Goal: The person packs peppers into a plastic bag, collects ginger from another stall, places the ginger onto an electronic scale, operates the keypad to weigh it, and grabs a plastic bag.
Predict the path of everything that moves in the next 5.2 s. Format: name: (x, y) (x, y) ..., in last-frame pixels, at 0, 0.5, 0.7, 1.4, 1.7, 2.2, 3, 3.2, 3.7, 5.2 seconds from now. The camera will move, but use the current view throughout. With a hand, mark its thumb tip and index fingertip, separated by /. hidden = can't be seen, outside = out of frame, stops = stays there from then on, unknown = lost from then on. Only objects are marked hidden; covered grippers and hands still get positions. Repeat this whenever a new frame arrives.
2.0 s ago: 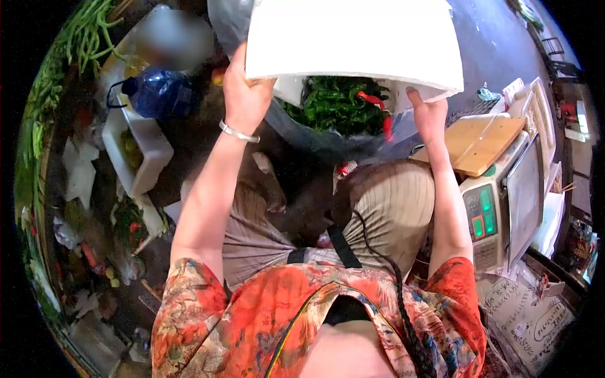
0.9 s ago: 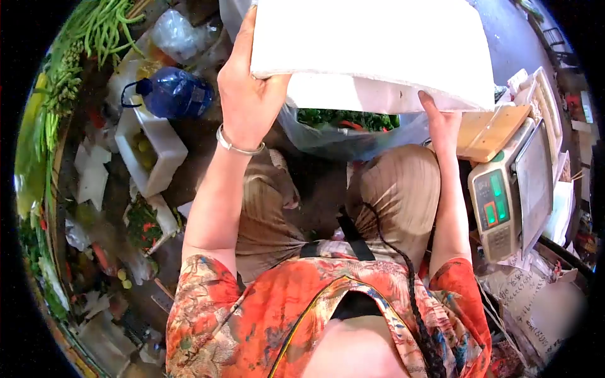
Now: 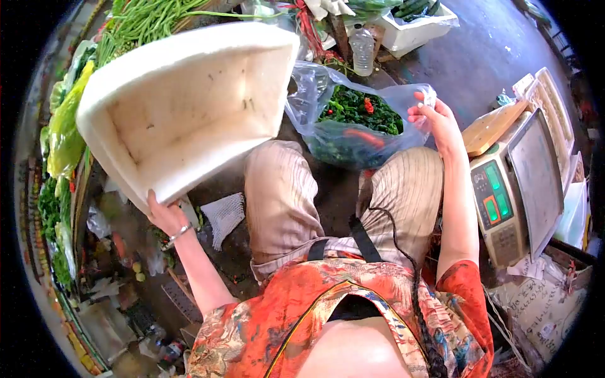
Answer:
white foam box: (187, 112) (204, 167) (206, 181) (218, 203) (213, 189) stops
clear plastic bag of dark green peppers: (357, 121) (354, 121) (362, 99) (379, 101) (384, 96) (377, 97) (367, 104) (374, 100) (374, 110) (373, 106)
left hand: (153, 191)/(149, 186) (196, 229)/(200, 225) (205, 232)/(211, 228) (223, 233)/(214, 238) (226, 136)/(217, 122) (364, 80)/(361, 80) (328, 102)/(326, 98) (350, 98)/(351, 96) (332, 80)/(333, 78) (343, 89)/(335, 68)
right hand: (421, 105)/(417, 95) (410, 74)/(401, 68) (423, 28)/(418, 25) (416, 74)/(414, 72) (436, 67)/(444, 56) (409, 92)/(412, 86) (407, 101)/(409, 102) (400, 95)/(396, 94) (424, 116)/(422, 117) (407, 106)/(417, 92)

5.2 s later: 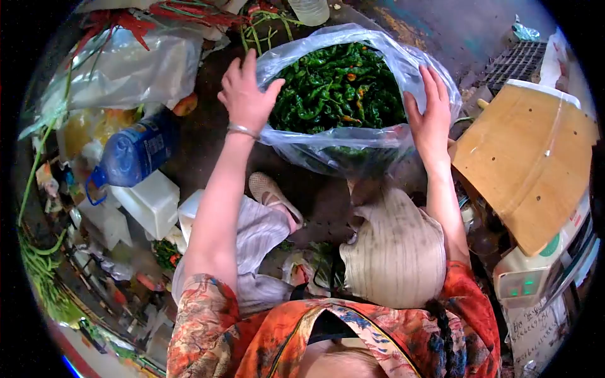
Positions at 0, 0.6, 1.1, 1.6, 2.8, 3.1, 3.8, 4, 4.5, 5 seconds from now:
clear plastic bag of dark green peppers: (342, 97) (341, 109) (340, 105) (341, 106) (342, 115) stops
left hand: (279, 83)/(249, 52) (276, 71)/(282, 75) (265, 72)/(268, 73) (274, 113)/(263, 108) (270, 147)/(272, 147) (278, 158)/(262, 154) (272, 158)/(277, 157) (271, 154)/(276, 159) (273, 135)/(258, 129) (259, 116)/(263, 119)
right hand: (409, 94)/(427, 66) (398, 64)/(393, 66) (414, 73)/(409, 66) (411, 110)/(421, 93) (425, 140)/(421, 130) (413, 152)/(421, 147) (408, 160)/(403, 156) (415, 147)/(412, 154) (418, 134)/(426, 123) (420, 101)/(413, 98)

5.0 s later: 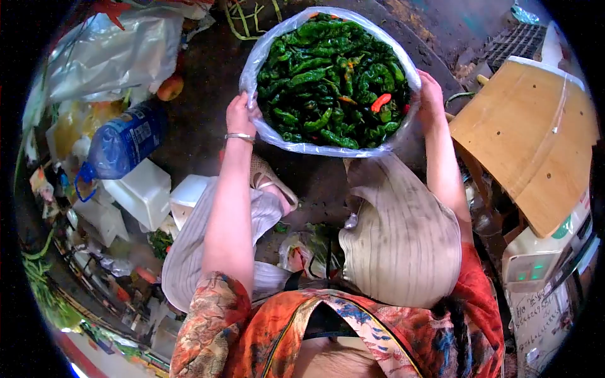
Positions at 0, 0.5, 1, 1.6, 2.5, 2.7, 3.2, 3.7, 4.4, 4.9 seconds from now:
clear plastic bag of dark green peppers: (332, 83) (328, 78) (328, 78) (328, 78) (329, 77) (327, 78) (323, 66) (306, 69) hidden hidden
left hand: (245, 92)/(250, 95) (241, 96)/(234, 90) (329, 92)/(326, 73) (357, 93)/(352, 78) (261, 82)/(238, 68) (248, 76)/(235, 74) (238, 63)/(246, 69) (158, 77)/(171, 95) unknown
right hand: (417, 73)/(410, 70) (384, 63)/(381, 50) (383, 70)/(382, 64) (381, 85)/(377, 68) (409, 83)/(426, 69) (410, 83)/(416, 77) (412, 79)/(405, 84) (472, 112)/(465, 119) unknown

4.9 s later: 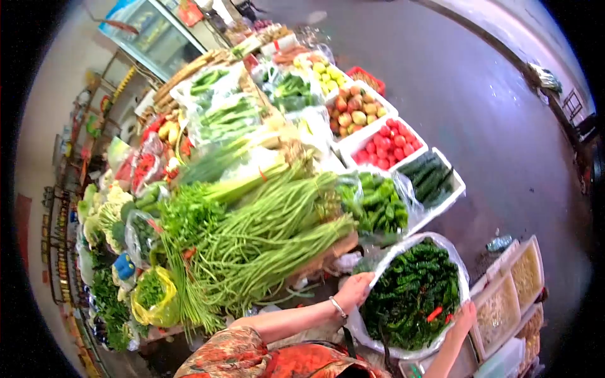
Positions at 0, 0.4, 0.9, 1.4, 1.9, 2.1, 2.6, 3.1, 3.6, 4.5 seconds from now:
clear plastic bag of dark green peppers: (411, 296) (433, 254) (431, 165) (360, 130) (342, 144) (342, 143) (322, 153) (336, 148) (330, 150) (337, 153)
left hand: (373, 274)/(373, 283) (399, 230)/(400, 240) (392, 141)/(391, 150) (327, 135)/(325, 137) (315, 165)/(313, 165) (318, 162)/(318, 163) (308, 174)/(307, 176) (310, 169)/(309, 172) (312, 172)/(311, 174) (364, 222)/(372, 215)
right hand: (467, 303)/(464, 303) (483, 259)/(480, 263) (484, 160)/(481, 161) (393, 123)/(390, 126) (358, 136)/(359, 136) (360, 137)/(360, 136) (334, 147)/(331, 146) (358, 137)/(357, 138) (349, 140)/(348, 140) (421, 244)/(419, 240)

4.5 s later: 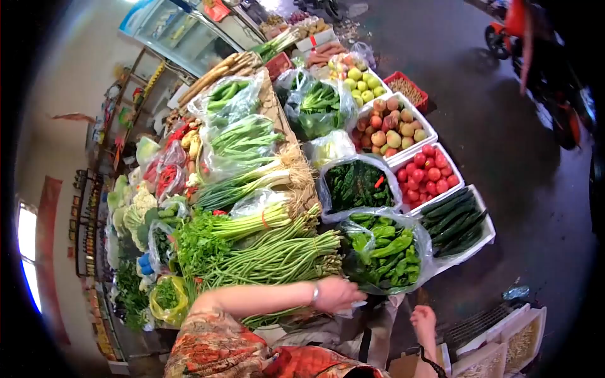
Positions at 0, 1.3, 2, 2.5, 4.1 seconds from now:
left hand: (349, 305)/(363, 296) (333, 343)/(336, 339) (399, 307)/(397, 304) (523, 221)/(521, 218) (480, 77)/(479, 80)
right hand: (418, 313)/(417, 308) outside (522, 346)/(523, 340) (555, 299)/(554, 300) (489, 24)/(487, 25)

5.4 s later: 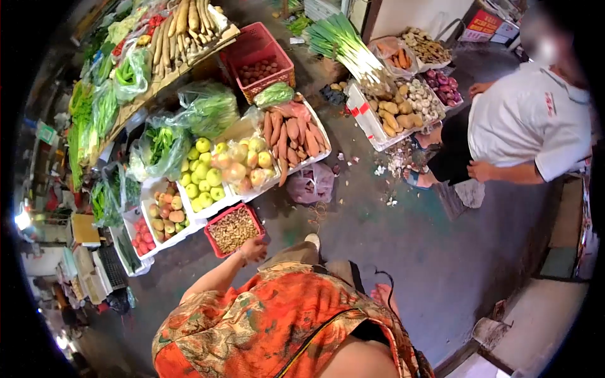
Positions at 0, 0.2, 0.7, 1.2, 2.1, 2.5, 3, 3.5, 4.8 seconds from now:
crumpled clear plastic bag: hidden hidden hidden (227, 29) (227, 29) (227, 29) (227, 29) (227, 29) outside
left hand: (265, 247)/(267, 245) (284, 205)/(286, 202) (319, 165)/(320, 165) (271, 54)/(268, 47) (225, 13)/(216, 8) outside outside (208, 1)/(197, 0) (206, 1)/(196, 1)
right hand: (381, 286)/(377, 287) (393, 271)/(390, 275) (434, 151)/(433, 153) (370, 76)/(368, 78) (313, 4)/(312, 8) outside outside (241, 14)/(238, 14) outside

